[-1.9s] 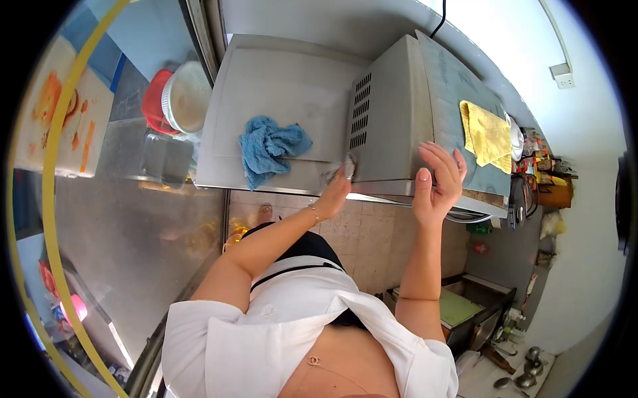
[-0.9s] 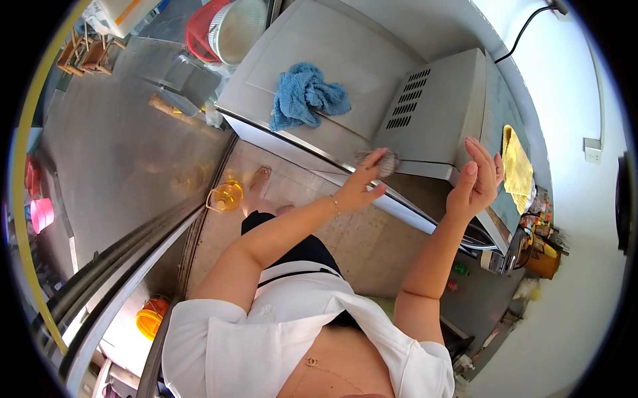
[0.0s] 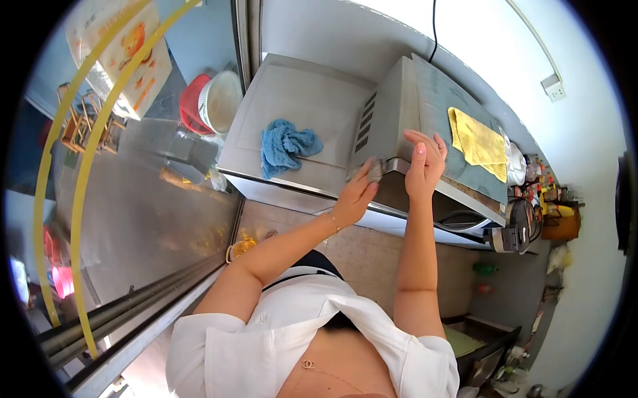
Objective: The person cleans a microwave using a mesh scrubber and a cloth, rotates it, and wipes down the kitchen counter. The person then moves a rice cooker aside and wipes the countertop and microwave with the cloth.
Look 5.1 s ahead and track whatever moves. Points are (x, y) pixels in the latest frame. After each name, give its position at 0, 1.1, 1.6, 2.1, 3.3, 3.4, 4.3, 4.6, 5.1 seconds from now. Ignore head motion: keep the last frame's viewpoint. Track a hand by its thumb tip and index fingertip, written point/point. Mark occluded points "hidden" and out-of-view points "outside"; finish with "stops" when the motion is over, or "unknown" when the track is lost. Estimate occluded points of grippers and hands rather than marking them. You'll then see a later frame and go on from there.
gray mesh scrubber: (376, 170) (383, 166) (392, 162) (351, 178) (379, 168) (357, 179) (329, 186) (301, 143) (291, 115)
left hand: (374, 185)/(379, 174) (382, 179)/(389, 165) (384, 176)/(391, 161) (353, 190)/(355, 185) (387, 177)/(375, 173) (367, 187)/(354, 185) (333, 181)/(325, 182) (293, 129)/(292, 130) (290, 116)/(277, 96)
right hand: (418, 142)/(408, 137) (433, 143)/(416, 137) (430, 142)/(412, 136) (427, 142)/(410, 135) (436, 145)/(417, 140) (436, 147)/(417, 143) (443, 147)/(420, 142) (451, 151)/(426, 145) (400, 155)/(398, 149)

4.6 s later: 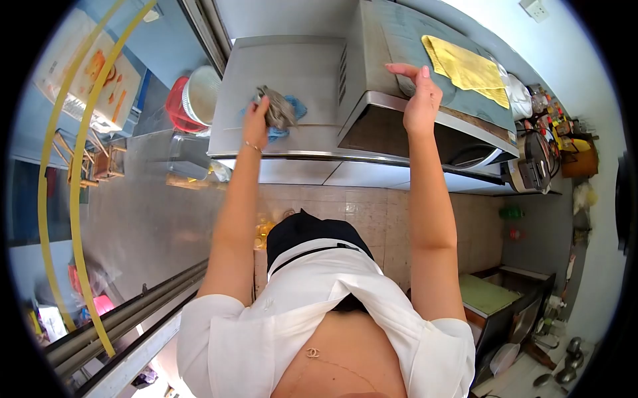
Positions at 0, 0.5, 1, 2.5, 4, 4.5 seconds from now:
gray mesh scrubber: (277, 108) (268, 92) stops
blue cloth: (282, 115) (282, 115) (266, 122) (363, 21) (351, 63) (349, 115)
left hand: (265, 97)/(267, 99) (264, 88)/(247, 72) (239, 106)/(222, 103) (370, 5)/outside (344, 50)/(352, 59) (343, 116)/(350, 106)
right hand: (422, 67)/(395, 69) (357, 79)/(357, 76) (267, 124)/(279, 117) (369, 65)/(370, 52) stops

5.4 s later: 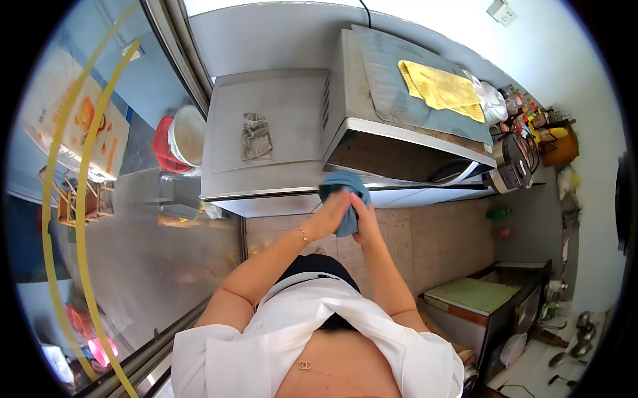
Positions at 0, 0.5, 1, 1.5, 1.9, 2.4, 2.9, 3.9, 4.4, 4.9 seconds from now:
blue cloth: (345, 197) (370, 121) (471, 159) (450, 153) (480, 184) (486, 171) (469, 169) (438, 190) (446, 167) (426, 175)
left hand: (346, 197)/(348, 188) (336, 134)/(351, 113) (334, 137)/(356, 110) (364, 139)/(359, 109) (366, 128)/(362, 99) (426, 131)/(419, 108) (408, 116)/(408, 92) unknown
right hand: (353, 195)/(354, 185) (356, 144)/(354, 109) (462, 165)/(467, 151) (449, 166)/(454, 147) (487, 186)/(490, 176) (489, 168)/(495, 167) (451, 170)/(463, 165) (433, 191)/(441, 184) (418, 160)/(433, 155) (427, 172)/(424, 171)

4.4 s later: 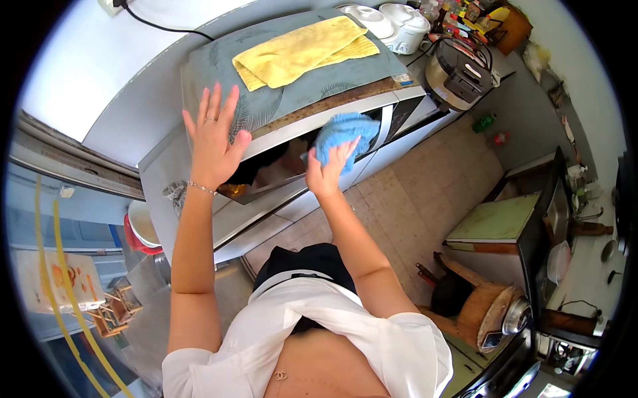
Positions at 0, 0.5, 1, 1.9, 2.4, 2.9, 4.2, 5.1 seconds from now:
blue cloth: (346, 137) (348, 145) (345, 152) (340, 143) (219, 191) (256, 213) (190, 239) (186, 240)
left hand: (253, 130)/(236, 88) (252, 133)/(238, 89) (248, 133)/(235, 87) (166, 135)/(183, 93) (167, 138)/(177, 96) (168, 134)/(174, 99) (198, 151)/(187, 128) (198, 152)/(187, 129)
right hand: (307, 152)/(321, 135) (347, 145)/(349, 143) (341, 148)/(346, 145) (348, 127)/(368, 127) (218, 201)/(215, 189) (265, 218)/(260, 204) (222, 180)/(222, 179) (221, 177)/(222, 184)

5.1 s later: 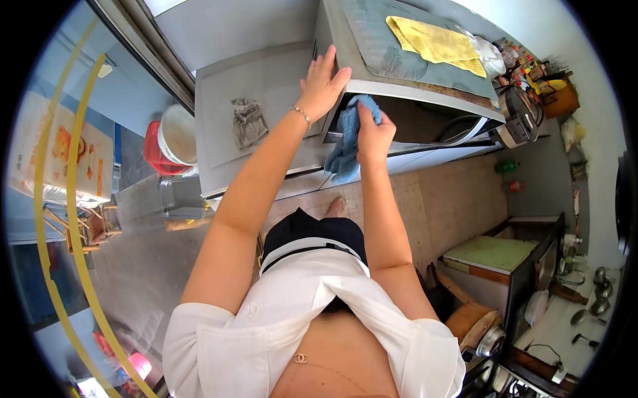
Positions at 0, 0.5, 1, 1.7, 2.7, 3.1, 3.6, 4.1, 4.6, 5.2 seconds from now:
gray mesh scrubber: (248, 122) (248, 122) (248, 113) (349, 149) (351, 120) (350, 123) stops
blue cloth: (351, 136) (288, 135) (287, 121) stops
left hand: (350, 70)/(331, 47) (254, 134)/(240, 118) (257, 122)/(250, 115) (333, 132)/(337, 122) (347, 109)/(345, 79) (342, 113)/(350, 83) (339, 118)/(349, 82) (339, 119)/(350, 83) (343, 116)/(348, 82) (347, 114)/(346, 82)
right hand: (360, 104)/(356, 110) (279, 108)/(289, 103) (280, 151)/(283, 132) (357, 140)/(356, 134) (362, 102)/(365, 103) (362, 101)/(362, 103) (361, 99)/(364, 102) (360, 100)/(361, 102) (363, 103)/(361, 105) (363, 98)/(365, 100)

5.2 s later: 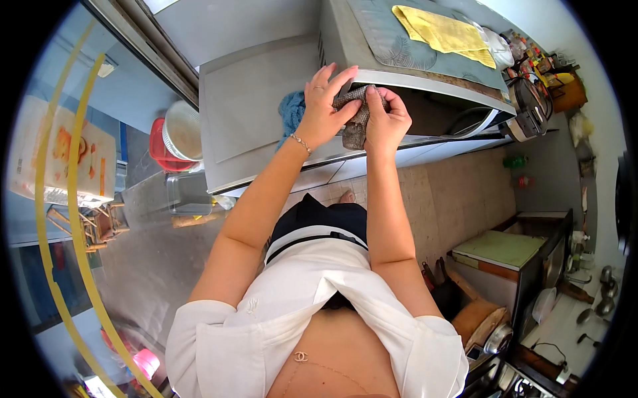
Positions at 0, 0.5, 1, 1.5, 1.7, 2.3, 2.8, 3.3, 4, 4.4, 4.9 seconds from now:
gray mesh scrubber: (356, 116) (356, 116) (355, 117) (354, 119) (354, 118) (354, 115) (355, 115) (352, 116) (345, 121) stops
left hand: (355, 105)/(354, 72) (354, 104)/(353, 71) (354, 106)/(353, 72) (354, 105)/(353, 72) (353, 107)/(352, 73) (354, 104)/(352, 70) (354, 106)/(352, 72) (354, 108)/(352, 74) (350, 99)/(353, 73) (343, 97)/(351, 74) (344, 96)/(353, 73)
right hand: (371, 88)/(373, 91) (372, 91)/(372, 92) (371, 91)/(371, 95) (371, 91)/(371, 94) (371, 92)/(372, 94) (370, 88)/(371, 92) (372, 89)/(372, 92) (369, 93)/(371, 96) (355, 92)/(359, 92) stops

